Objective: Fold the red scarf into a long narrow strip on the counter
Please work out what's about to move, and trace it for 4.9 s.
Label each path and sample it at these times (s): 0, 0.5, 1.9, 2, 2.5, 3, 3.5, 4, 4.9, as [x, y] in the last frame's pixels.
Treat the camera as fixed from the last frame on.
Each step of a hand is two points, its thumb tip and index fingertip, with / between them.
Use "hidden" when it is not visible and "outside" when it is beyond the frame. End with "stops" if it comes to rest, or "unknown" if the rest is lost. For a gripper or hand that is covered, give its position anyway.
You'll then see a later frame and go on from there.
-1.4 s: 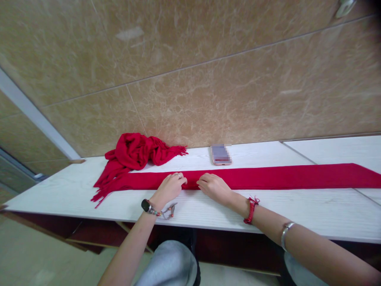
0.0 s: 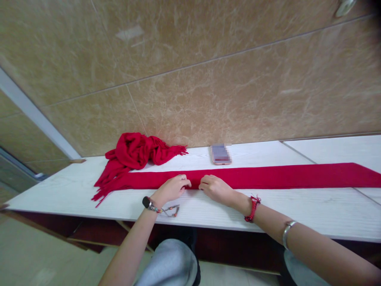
left hand: [184, 186]/[191, 188] [186, 186]/[187, 176] [190, 186]/[184, 172] [190, 186]/[184, 172] [176, 184]/[170, 174] [160, 178]/[154, 171] [159, 186]/[157, 177] [122, 186]/[121, 182] [159, 183]/[161, 174]
right hand: [202, 187]/[201, 191] [199, 191]/[193, 180] [206, 187]/[204, 175] [207, 185]/[206, 173] [187, 186]/[187, 174] [188, 187]/[188, 177] [167, 190]/[166, 179] [168, 191]/[166, 180] [176, 193]/[174, 180]

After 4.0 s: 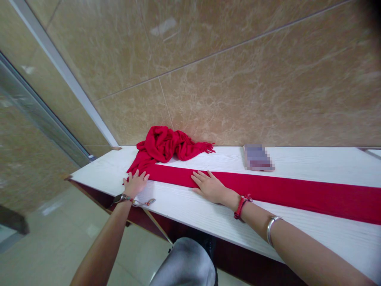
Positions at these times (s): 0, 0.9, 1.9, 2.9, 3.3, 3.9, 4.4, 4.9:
left hand: [148, 175]/[148, 171] [183, 179]/[185, 170] [219, 174]/[218, 166] [239, 187]/[241, 190] [238, 190]/[239, 193] [237, 193]/[240, 193] [261, 194]/[261, 180] [252, 190]/[251, 178]
right hand: [192, 189]/[190, 177] [201, 193]/[198, 178] [258, 187]/[251, 172] [284, 195]/[281, 199] [286, 202]/[284, 204] [293, 214]/[273, 192] [281, 194]/[271, 175] outside/[368, 196]

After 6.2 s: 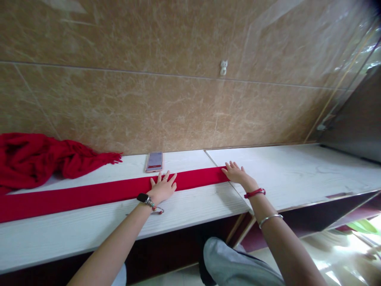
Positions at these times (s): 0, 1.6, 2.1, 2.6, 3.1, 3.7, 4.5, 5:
red scarf folded into a long strip: [146, 187] [146, 187] [146, 187] [146, 187] [146, 187] [147, 185] [145, 183] [138, 185]
right hand: [224, 170]/[223, 166] [105, 211]/[107, 195] [104, 211]/[105, 196] [148, 193]/[148, 183] [210, 172]/[209, 171] [219, 172]/[217, 169] [242, 144]/[239, 144] [174, 181]/[174, 180]

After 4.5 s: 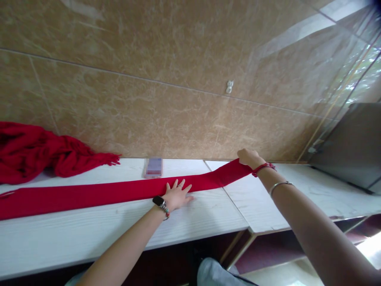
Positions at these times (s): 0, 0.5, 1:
red scarf folded into a long strip: [145, 189] [137, 190] [131, 190]
left hand: [195, 197]/[191, 186] [182, 192]/[185, 185] [168, 185]/[168, 192]
right hand: [243, 159]/[239, 158] [177, 189]/[176, 188] [189, 173]/[185, 184]

